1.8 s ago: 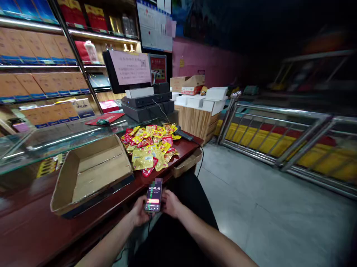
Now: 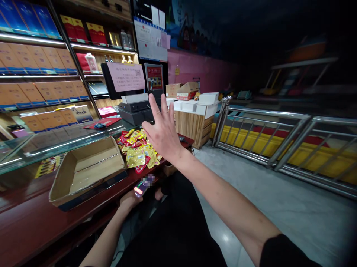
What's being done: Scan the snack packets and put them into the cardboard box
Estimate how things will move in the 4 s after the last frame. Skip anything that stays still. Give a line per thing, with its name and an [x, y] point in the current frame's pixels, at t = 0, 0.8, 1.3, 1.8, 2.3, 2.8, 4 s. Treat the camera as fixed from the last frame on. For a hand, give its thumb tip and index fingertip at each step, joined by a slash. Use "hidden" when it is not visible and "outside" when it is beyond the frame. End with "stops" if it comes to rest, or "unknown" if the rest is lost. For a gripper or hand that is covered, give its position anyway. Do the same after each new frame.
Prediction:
smartphone: [144, 185] [137, 186] [134, 176] hidden hidden hidden hidden
gray handheld barcode scanner: [175, 135] [175, 135] [171, 131] [166, 124] [144, 137] [148, 137] [149, 136]
long golden snack packet: hidden hidden hidden [137, 146] [138, 131] [144, 131] [144, 131]
left hand: [141, 198]/[140, 195] [141, 204]/[140, 196] [134, 154]/[136, 150] [136, 149]/[136, 149] [137, 137]/[142, 133] [141, 133]/[142, 132] [141, 133]/[140, 132]
right hand: [145, 130]/[139, 126] [170, 146]/[169, 144] [173, 136]/[174, 133] [163, 130]/[165, 126] [143, 144]/[142, 140] [146, 143]/[146, 141] [146, 141]/[145, 141]

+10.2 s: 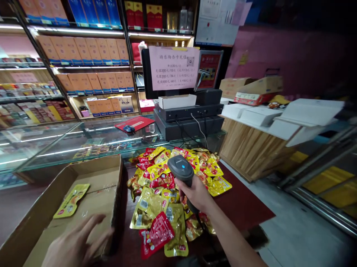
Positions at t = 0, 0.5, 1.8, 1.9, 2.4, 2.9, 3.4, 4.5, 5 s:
gray handheld barcode scanner: [182, 173] [175, 154] [156, 166] [155, 167] [154, 168] [155, 169] [166, 156] [181, 142] [174, 148]
bright yellow snack packet: hidden hidden [142, 144] [143, 145] [144, 148] [144, 149] [134, 147] [108, 174] [108, 174]
bright yellow snack packet: hidden hidden hidden hidden hidden hidden hidden [161, 150] [153, 148]
left hand: [117, 217]/[114, 209] [159, 175]/[158, 171] [142, 146]/[143, 146] [144, 147]/[144, 147] [146, 151]/[146, 151] [145, 150]/[146, 152] [137, 147]/[136, 147] [158, 155]/[155, 155] [154, 154]/[147, 151]
right hand: [175, 179]/[177, 182] [168, 161]/[170, 166] [151, 175]/[152, 176] [150, 176]/[151, 175] [150, 176]/[151, 178] [150, 176]/[153, 180] [159, 161]/[162, 166] [175, 147]/[174, 151] [168, 153]/[168, 157]

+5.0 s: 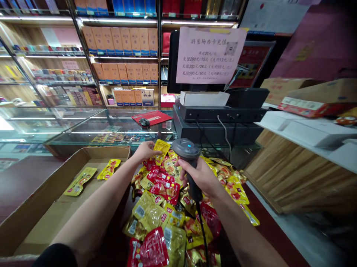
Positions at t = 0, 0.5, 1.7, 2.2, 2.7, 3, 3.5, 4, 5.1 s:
gray handheld barcode scanner: [187, 156] [161, 173] [157, 179] [157, 179] [179, 161] [190, 156] [194, 153] [190, 155] [160, 176]
bright yellow snack packet: [161, 150] [151, 150] [151, 156] [151, 156] [115, 141] [114, 152] [113, 170] stops
pale gold snack packet: [172, 168] [172, 168] [172, 168] [172, 168] [172, 168] [172, 168] [175, 163] [177, 159] [143, 155]
left hand: [163, 155]/[156, 151] [150, 153]/[143, 153] [150, 158]/[147, 157] [150, 158]/[145, 158] [115, 142]/[110, 143] [131, 148]/[127, 147] [181, 168]/[170, 161] [175, 153]/[169, 153] [148, 155]/[147, 150]
right hand: [178, 161]/[178, 165] [154, 181]/[158, 183] [149, 188]/[153, 188] [149, 187]/[155, 190] [169, 165]/[171, 172] [181, 159]/[180, 166] [184, 157]/[184, 162] [181, 159]/[181, 162] [152, 184]/[157, 183]

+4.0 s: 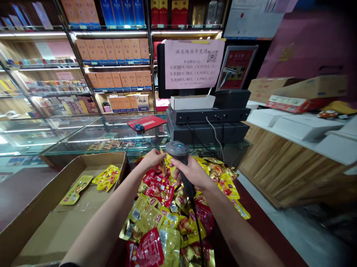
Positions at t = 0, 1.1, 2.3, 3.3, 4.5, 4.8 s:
gray handheld barcode scanner: [178, 155] [153, 178] [153, 178] [156, 178] [154, 173] [150, 177]
pale gold snack packet: [168, 160] [133, 158] [134, 159] hidden hidden hidden
red snack packet: [146, 250] [146, 250] [146, 250] [146, 250] [146, 155] [143, 153]
left hand: [167, 155]/[162, 156] [141, 159]/[141, 154] [142, 160]/[142, 155] [121, 176]/[121, 171] [147, 159]/[147, 160] [144, 154]/[144, 155]
right hand: [170, 160]/[171, 163] [146, 186]/[150, 185] [146, 185]/[151, 186] [148, 185]/[153, 187] [148, 177]/[151, 178] [142, 184]/[148, 184]

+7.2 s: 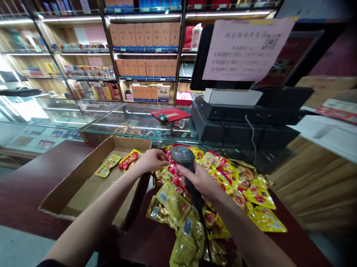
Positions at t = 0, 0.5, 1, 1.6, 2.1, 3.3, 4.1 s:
gray handheld barcode scanner: [184, 161] [205, 156] [204, 156] [187, 167] [183, 171] [184, 169] [187, 167]
red snack packet: [176, 177] [176, 177] [176, 162] [175, 147] [177, 147] [176, 146] [173, 145]
left hand: [169, 163]/[166, 161] [186, 194]/[189, 167] unknown
right hand: [177, 166]/[180, 170] [198, 163]/[201, 164] [197, 163]/[200, 165] [183, 174]/[184, 174] [180, 177]/[180, 177] [181, 177]/[179, 173] [181, 174]/[183, 174]

